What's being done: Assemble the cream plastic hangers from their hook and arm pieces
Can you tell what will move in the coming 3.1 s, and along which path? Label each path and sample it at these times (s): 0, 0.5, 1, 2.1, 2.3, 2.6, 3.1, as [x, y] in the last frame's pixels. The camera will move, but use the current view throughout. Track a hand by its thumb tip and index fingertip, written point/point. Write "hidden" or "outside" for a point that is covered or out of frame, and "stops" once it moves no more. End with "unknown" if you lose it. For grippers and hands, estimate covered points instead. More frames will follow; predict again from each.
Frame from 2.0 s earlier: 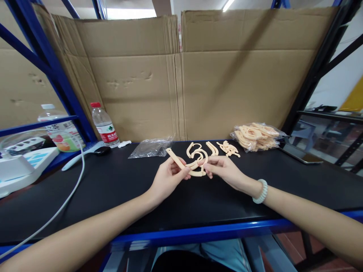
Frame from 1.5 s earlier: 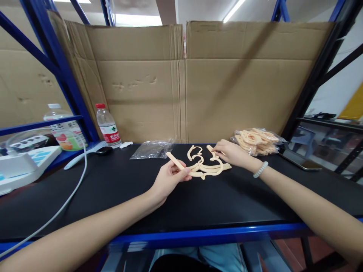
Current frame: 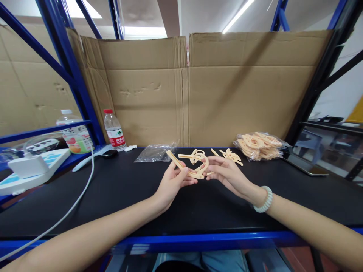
cream plastic hanger: [191, 172] [189, 174] [186, 174] [184, 174] [186, 174] [192, 180] [196, 179]
cream hanger arm piece: [190, 157] [189, 153] [210, 152] [197, 157] [196, 156] [211, 167] [213, 181]
left hand: [192, 167]/[186, 167] [203, 180]/[199, 179] [201, 178]/[198, 177] [199, 176]/[194, 176] [198, 174]/[194, 174] [201, 179]/[193, 179] [184, 165]/[178, 161]
right hand: [207, 168]/[203, 162] [208, 164]/[205, 164] [204, 174]/[202, 171] [197, 180]/[199, 177] [196, 180]/[200, 177] [209, 171]/[208, 164] [223, 180]/[223, 175]

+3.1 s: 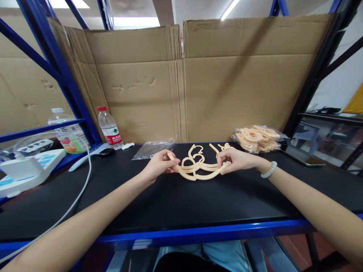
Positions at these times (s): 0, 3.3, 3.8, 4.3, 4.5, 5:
cream plastic hanger: [195, 175] [201, 171] stops
cream hanger arm piece: [211, 175] [219, 175] stops
left hand: [181, 161]/[175, 157] [189, 176]/[190, 173] [186, 170]/[187, 167] [183, 153]/[184, 153] [187, 150]/[186, 151] [190, 153]/[189, 147]

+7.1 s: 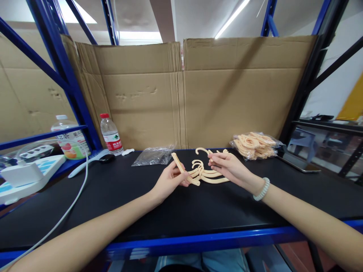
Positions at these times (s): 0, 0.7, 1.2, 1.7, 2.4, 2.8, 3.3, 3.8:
cream hanger arm piece: [183, 171] [182, 175] [187, 180] [185, 177] [180, 171] [177, 175] stops
cream hanger hook piece: [202, 150] [212, 159] [205, 162] [206, 162] [204, 164] [186, 167] [186, 166] [184, 164]
cream hanger arm piece: [215, 158] [215, 158] [215, 158] [215, 158] [215, 158] [215, 158] [213, 155] [208, 156]
left hand: [191, 172]/[185, 170] [192, 178]/[189, 176] [194, 183]/[192, 180] [195, 181]/[193, 180] [196, 177]/[190, 174] [198, 181]/[194, 180] [198, 181]/[194, 181] [197, 178]/[192, 178]
right hand: [213, 158]/[211, 157] [207, 174]/[206, 172] [205, 178]/[205, 177] [202, 176]/[204, 177] [203, 172]/[204, 173] [212, 157]/[209, 154] [217, 161]/[214, 164] [210, 155]/[208, 153]

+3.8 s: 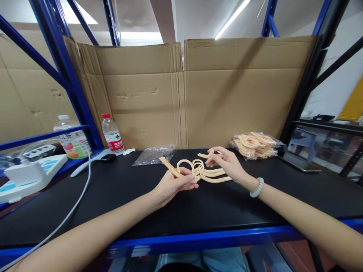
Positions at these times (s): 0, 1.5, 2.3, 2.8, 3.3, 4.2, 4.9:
cream hanger arm piece: [176, 172] [174, 174] [174, 173] [174, 175] [174, 173] [178, 163] [188, 185]
cream hanger hook piece: [185, 163] [189, 172] [187, 169] [189, 173] [188, 164] [192, 148] [203, 174]
cream hanger arm piece: [208, 156] [210, 163] [209, 165] [208, 167] [210, 166] [214, 162] [215, 188]
left hand: [197, 177]/[192, 177] [197, 184]/[194, 180] [196, 185]/[192, 182] [198, 190]/[195, 184] [197, 181]/[194, 178] [177, 159]/[174, 158] [181, 183]/[178, 184]
right hand: [211, 155]/[209, 153] [200, 180]/[198, 174] [200, 181]/[198, 177] [199, 184]/[199, 180] [198, 182]/[197, 178] [219, 163]/[220, 160] [225, 186]/[226, 182]

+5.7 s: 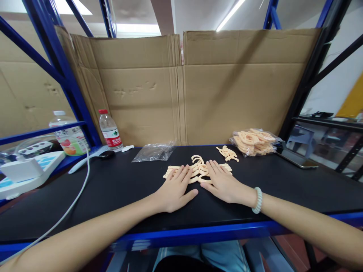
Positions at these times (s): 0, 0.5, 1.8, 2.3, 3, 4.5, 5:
cream plastic hanger: [199, 173] [198, 172] [197, 154] stops
cream hanger arm piece: [187, 180] [187, 178] [184, 158] [183, 155] [187, 155] stops
cream hanger hook piece: [199, 168] [199, 167] [198, 149] [196, 146] stops
cream hanger arm piece: [209, 181] [208, 181] [210, 157] stops
cream plastic hanger: [199, 169] [198, 169] [197, 153] stops
left hand: [197, 190]/[193, 170] [186, 180]/[191, 175] [199, 165]/[194, 154] [196, 161]/[193, 150] [192, 163]/[189, 153] [186, 159]/[187, 158] [186, 159]/[187, 160]
right hand: [201, 183]/[206, 164] [204, 185]/[204, 179] [200, 160]/[202, 151] [199, 159]/[201, 150] [209, 156]/[204, 152] [226, 151]/[232, 152] [230, 148]/[231, 150]

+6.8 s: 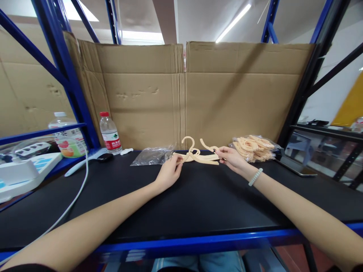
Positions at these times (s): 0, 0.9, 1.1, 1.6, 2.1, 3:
cream hanger hook piece: [189, 141] [189, 143] [189, 143] [191, 145] [188, 143] [180, 139]
cream hanger arm piece: [206, 158] [206, 158] [205, 158] [206, 159] [205, 158] [201, 152]
small curved cream plastic piece: [208, 146] [223, 144] [221, 148] [219, 151] [219, 148] [221, 149]
right hand: [214, 151]/[218, 154] [217, 155]/[220, 156] [217, 157]/[218, 158] [216, 160]/[216, 160] [215, 159]/[214, 158] [226, 145]/[225, 144]

